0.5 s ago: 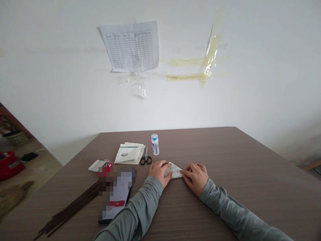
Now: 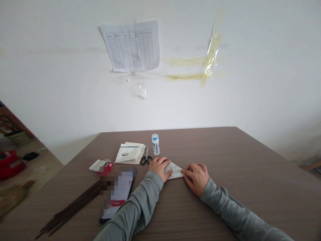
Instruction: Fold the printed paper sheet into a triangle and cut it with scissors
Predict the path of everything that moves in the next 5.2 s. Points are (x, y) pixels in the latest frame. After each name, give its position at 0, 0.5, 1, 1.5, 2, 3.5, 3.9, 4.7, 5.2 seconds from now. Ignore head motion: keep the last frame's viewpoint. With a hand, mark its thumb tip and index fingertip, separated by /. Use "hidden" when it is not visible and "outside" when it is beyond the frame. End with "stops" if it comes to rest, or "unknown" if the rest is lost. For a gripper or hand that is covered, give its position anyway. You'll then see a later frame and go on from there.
left hand: (170, 171)/(170, 161) (170, 173)/(170, 165) (169, 171)/(170, 163) (168, 169)/(170, 163) (166, 169)/(170, 165) (167, 177)/(171, 168) (169, 179)/(171, 169) stops
right hand: (186, 173)/(179, 172) (181, 181)/(169, 178) (178, 180)/(166, 177) (177, 181)/(167, 177) (178, 181)/(169, 176) (180, 180)/(173, 181) (180, 183)/(172, 180) (181, 185)/(174, 184) (182, 183)/(178, 184)

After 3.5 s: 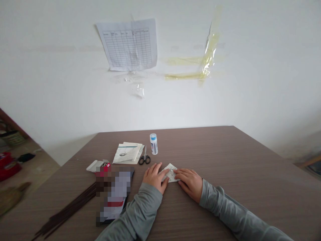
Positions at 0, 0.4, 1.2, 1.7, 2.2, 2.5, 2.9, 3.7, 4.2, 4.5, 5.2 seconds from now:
left hand: (165, 178)/(168, 168) (166, 179)/(168, 169) (165, 181)/(168, 170) (165, 181)/(168, 170) (166, 181)/(168, 170) (166, 182)/(168, 171) (166, 181)/(167, 171) (167, 181)/(168, 171) (167, 182)/(167, 171) (162, 182)/(164, 172) (154, 182)/(159, 174)
right hand: (177, 181)/(170, 181) (178, 183)/(169, 180) (178, 185)/(172, 184) (179, 184)/(176, 184) (184, 182)/(182, 184) (190, 181)/(188, 184) (193, 181)/(193, 185) (175, 179)/(170, 170) stops

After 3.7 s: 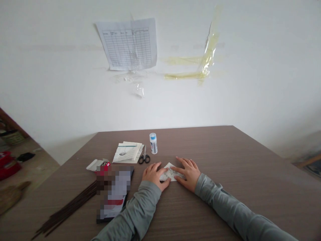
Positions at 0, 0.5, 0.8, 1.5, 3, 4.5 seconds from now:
left hand: (166, 180)/(168, 170) (166, 180)/(167, 169) (161, 180)/(164, 170) (154, 180)/(158, 173) (164, 180)/(166, 166) (157, 181)/(163, 168)
right hand: (175, 178)/(169, 168) (174, 178)/(168, 168) (174, 179)/(168, 167) (174, 179)/(169, 166) (175, 180)/(169, 167) (181, 180)/(177, 170)

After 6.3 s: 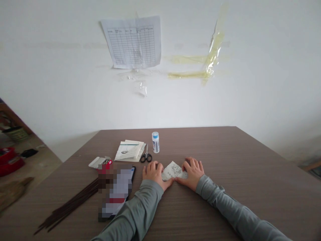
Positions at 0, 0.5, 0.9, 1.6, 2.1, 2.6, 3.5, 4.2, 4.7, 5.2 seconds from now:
left hand: (169, 179)/(163, 172) (168, 179)/(164, 171) (162, 179)/(163, 170) (155, 178)/(160, 170) (151, 178)/(159, 171) (155, 176)/(160, 170) (158, 175)/(161, 170) (158, 175)/(161, 173) (161, 172)/(163, 173) (160, 171)/(162, 174)
right hand: (176, 179)/(181, 172) (179, 180)/(180, 168) (182, 180)/(180, 168) (189, 180)/(182, 168) (191, 179)/(184, 171) (185, 173)/(181, 168) (187, 170)/(184, 168) (185, 172)/(183, 169) (185, 171)/(184, 171) (182, 171)/(189, 178)

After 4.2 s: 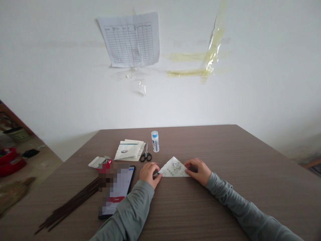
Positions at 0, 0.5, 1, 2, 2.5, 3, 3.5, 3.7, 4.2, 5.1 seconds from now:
black-handled scissors: (146, 155) (146, 155) (146, 155) (146, 155) (146, 155) (146, 155) (146, 155) (146, 154) (149, 158) (163, 169)
left hand: (157, 174)/(160, 173) (159, 171)/(161, 173) (159, 171)/(160, 173) (161, 177)/(167, 169) (164, 178)/(166, 165) (155, 167)/(158, 160) (144, 163)/(145, 158) (142, 164)/(145, 160) (143, 165)/(149, 162) (162, 178)/(164, 168)
right hand: (184, 171)/(182, 168) (183, 170)/(183, 170) (180, 170)/(187, 177) (184, 173)/(177, 168) (185, 172)/(177, 162) (185, 167)/(179, 159) (187, 166)/(182, 162) (187, 166)/(182, 162) (188, 166)/(182, 163) (179, 176)/(170, 171)

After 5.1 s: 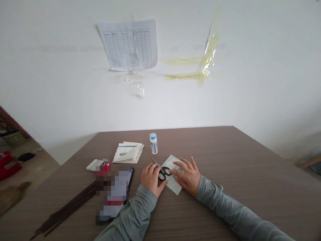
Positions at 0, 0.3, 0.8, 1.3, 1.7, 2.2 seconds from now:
black-handled scissors: (161, 171) (166, 170) (180, 168) (187, 168) (188, 169) (190, 167)
left hand: (160, 179)/(162, 169) (160, 179)/(161, 167) (160, 180)/(164, 170) (161, 180)/(165, 172) (161, 176)/(162, 167) (157, 172)/(155, 167)
right hand: (176, 178)/(168, 172) (178, 176)/(172, 171) (184, 169)/(181, 167) (190, 172)/(185, 168) (194, 170)/(186, 169) (196, 169)/(186, 161)

